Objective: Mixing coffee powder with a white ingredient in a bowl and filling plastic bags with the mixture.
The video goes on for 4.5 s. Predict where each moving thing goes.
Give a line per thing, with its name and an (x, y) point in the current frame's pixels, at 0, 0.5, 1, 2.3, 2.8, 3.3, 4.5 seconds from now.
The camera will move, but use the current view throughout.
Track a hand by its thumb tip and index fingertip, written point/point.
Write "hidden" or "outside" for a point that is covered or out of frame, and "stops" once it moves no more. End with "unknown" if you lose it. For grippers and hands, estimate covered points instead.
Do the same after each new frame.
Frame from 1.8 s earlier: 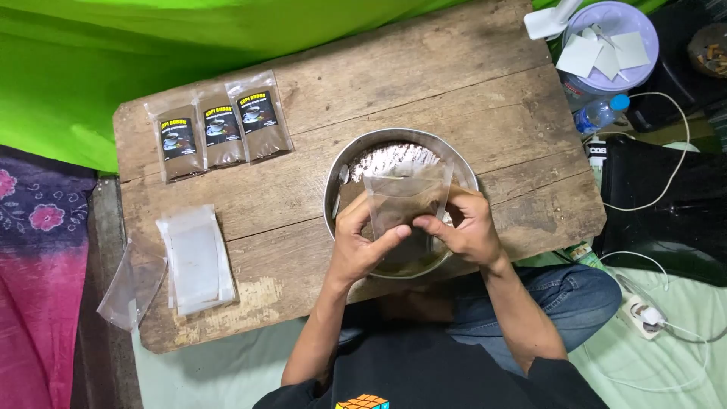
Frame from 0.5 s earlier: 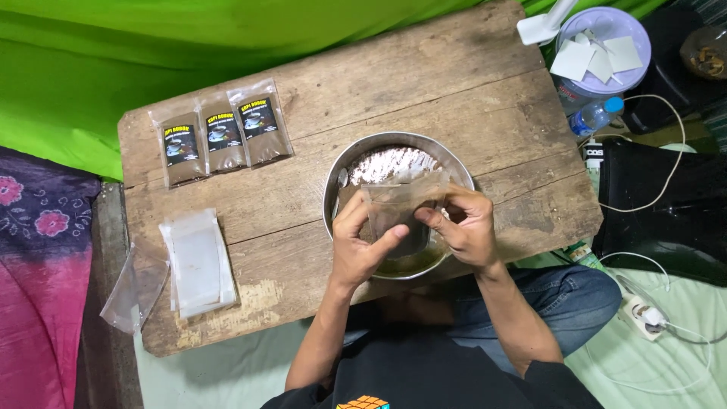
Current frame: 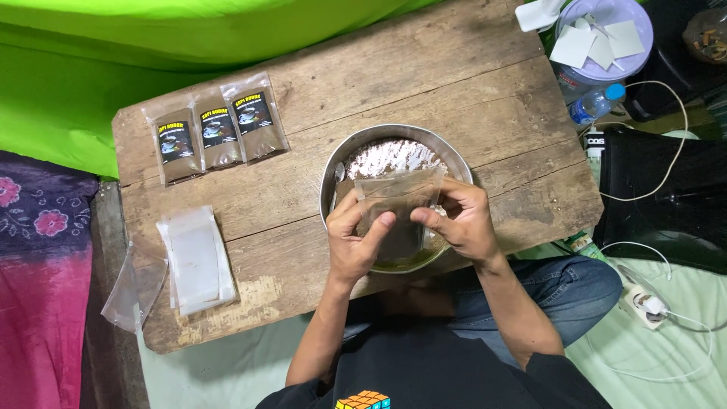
clear plastic pouch with coffee powder: (398, 211) (392, 214) (297, 233) (315, 220) stops
small white plastic spoon: hidden hidden (413, 206) (415, 203) (415, 194) (362, 194) (386, 172)
left hand: (393, 213)/(394, 208) (397, 229)/(392, 207) (289, 249)/(273, 187) (348, 248)/(313, 180) (347, 246)/(308, 182) (349, 246)/(314, 182) (345, 241)/(312, 180)
right hand: (410, 216)/(410, 201) (411, 211)/(410, 210) (427, 205)/(427, 194) (431, 199)/(424, 198) (435, 194)/(425, 190) (392, 187)/(383, 182) (414, 178)/(400, 174)

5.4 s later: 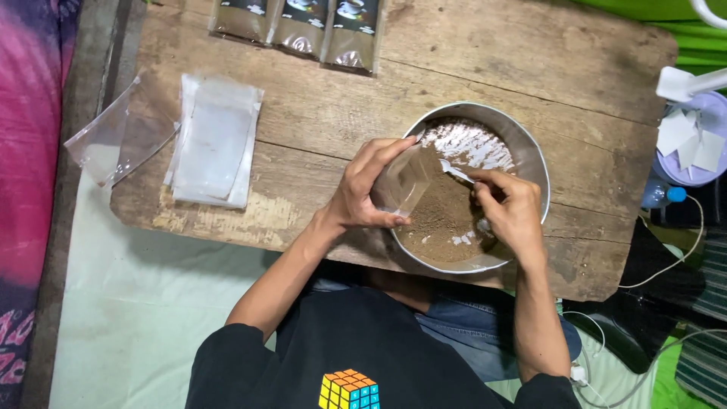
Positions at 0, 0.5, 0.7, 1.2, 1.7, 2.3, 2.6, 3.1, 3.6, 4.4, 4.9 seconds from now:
clear plastic pouch with coffee powder: (403, 182) (395, 185) stops
small white plastic spoon: (458, 173) (475, 169) (474, 168) (472, 159) (468, 167) (434, 182) (470, 160) (470, 175) (488, 165) (476, 167) (473, 175)
left hand: (416, 228)/(415, 140) (409, 227)/(408, 143) (410, 227)/(407, 141) (409, 228)/(403, 139) (412, 231)/(406, 144) (411, 230)/(404, 143) (400, 231)/(397, 140) (407, 222)/(396, 139) (408, 228)/(399, 142) stops
right hand: (479, 186)/(467, 179) (502, 177)/(495, 168) (506, 174)/(501, 163) (502, 170)/(492, 165) (494, 177)/(482, 172) (472, 214)/(464, 199) (506, 176)/(495, 169) (490, 185)/(481, 179) (517, 172)/(509, 161) (502, 176)/(492, 171) (495, 182)/(484, 179)

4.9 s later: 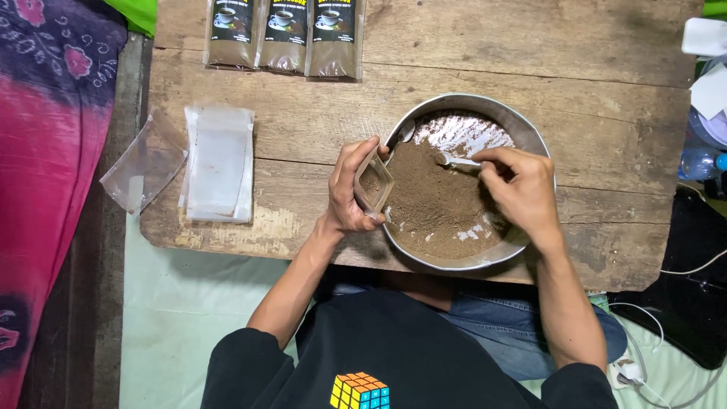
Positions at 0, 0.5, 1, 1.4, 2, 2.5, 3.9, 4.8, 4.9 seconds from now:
small white plastic spoon: (461, 161) (425, 171) (434, 131) (446, 142) (456, 142) (400, 176) (479, 166) (470, 162) (455, 166)
left hand: (393, 222)/(378, 139) (390, 221)/(374, 136) (380, 205)/(364, 133) (387, 191)/(360, 139) (379, 221)/(372, 143) (380, 232)/(372, 145) (402, 219)/(370, 138) (405, 216)/(382, 138) (406, 216)/(383, 138)
right hand: (486, 166)/(473, 164) (468, 176)/(455, 169) (471, 148)/(468, 134) (477, 143)/(461, 131) (483, 140)/(470, 135) (443, 196)/(433, 183) (510, 169)/(498, 160) (495, 174)/(485, 168) (479, 176)/(464, 170)

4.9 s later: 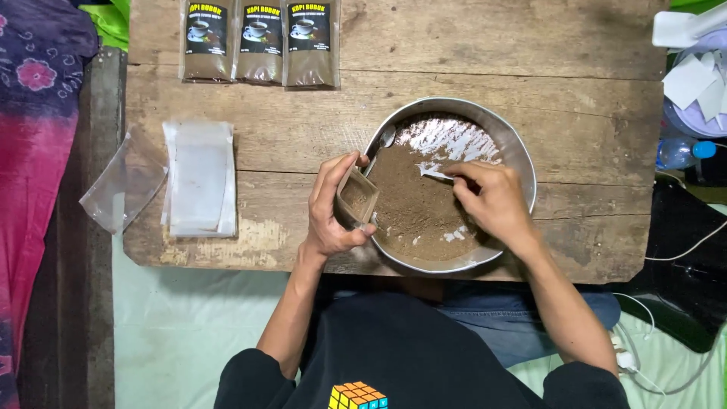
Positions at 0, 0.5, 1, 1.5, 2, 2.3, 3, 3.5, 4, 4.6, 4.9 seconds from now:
clear plastic pouch with coffee powder: (357, 197) (359, 193) (357, 196) (361, 202) (358, 204) (357, 205) (354, 203) (352, 203) (353, 203) (348, 203) (335, 205)
small white plastic spoon: (437, 174) (451, 173) (430, 169) (449, 187) (454, 173) (414, 192) (388, 196) (442, 181) (446, 172) (382, 194) (354, 200)
left hand: (386, 229)/(358, 152) (391, 227)/(359, 150) (386, 229)/(356, 149) (392, 217)/(357, 153) (393, 244)/(355, 155) (392, 244)/(354, 157) (389, 238)/(351, 158) (389, 241)/(353, 156) (389, 242)/(351, 158) (384, 234)/(346, 159) (376, 231)/(336, 158)
right hand: (461, 183)/(446, 177) (488, 181)/(473, 171) (468, 193)/(459, 184) (474, 193)/(460, 190) (488, 177)/(476, 169) (457, 195)/(443, 192) (432, 226)/(423, 209) (468, 189)/(456, 185) (472, 174)/(460, 171) (422, 198)/(409, 195) (391, 221)/(382, 209)

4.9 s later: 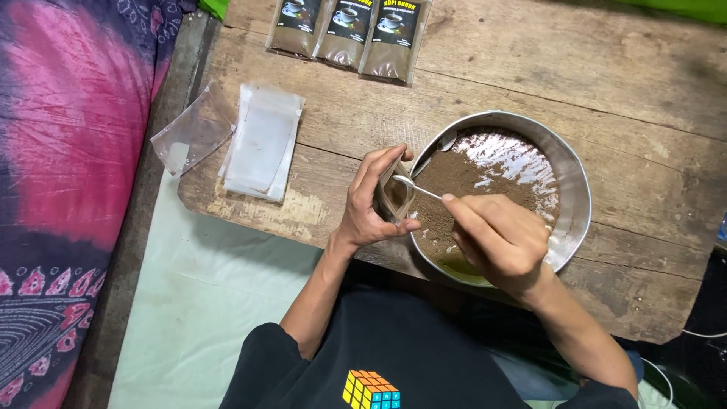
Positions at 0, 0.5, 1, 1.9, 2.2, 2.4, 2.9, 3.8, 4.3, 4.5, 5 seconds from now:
clear plastic pouch with coffee powder: (394, 191) (386, 181) (393, 173) (391, 171) (395, 172) stops
small white plastic spoon: (420, 189) (512, 162) (499, 158) (494, 171) (482, 167) (448, 166) (493, 156) (496, 177) (493, 168) (454, 166) (493, 158)
left hand: (428, 225)/(406, 147) (415, 198)/(394, 139) (420, 192)/(404, 131) (407, 215)/(405, 129) (409, 214)/(408, 129) (411, 212)/(408, 129) (413, 212)/(410, 127) (412, 211)/(411, 125) (407, 213)/(406, 128) (407, 214)/(404, 130) (413, 214)/(407, 130)
right hand: (454, 216)/(445, 203) (544, 177)/(532, 173) (531, 171)/(519, 166) (524, 179)/(512, 173) (521, 170)/(511, 161) (491, 176)/(479, 169) (530, 169)/(518, 162) (520, 188)/(509, 182) (526, 179)/(515, 166) (493, 177)/(482, 168) (526, 171)/(515, 164)

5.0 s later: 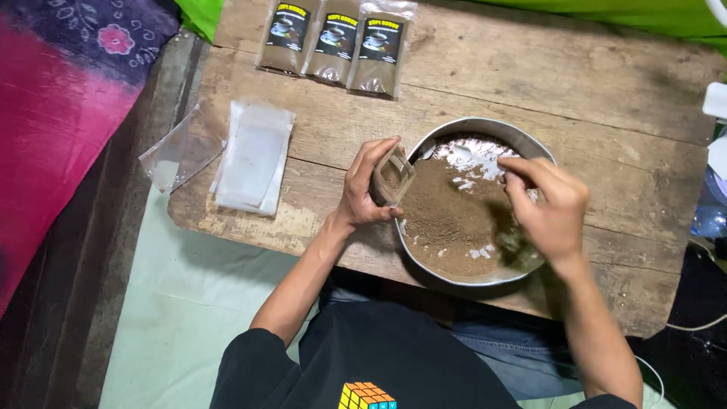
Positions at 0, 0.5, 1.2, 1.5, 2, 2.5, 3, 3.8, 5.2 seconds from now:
small white plastic spoon: (479, 160) (471, 176) (442, 174) (468, 158) (467, 182) (485, 177) (470, 171) (496, 176) (441, 177)
right hand: (511, 171)/(500, 165) (495, 184)/(483, 179) (478, 188)/(467, 177) (501, 186)/(492, 174) (491, 191)/(481, 185) (511, 185)/(499, 179) (506, 175)/(497, 164) (529, 184)/(516, 179) (481, 188)/(472, 173)

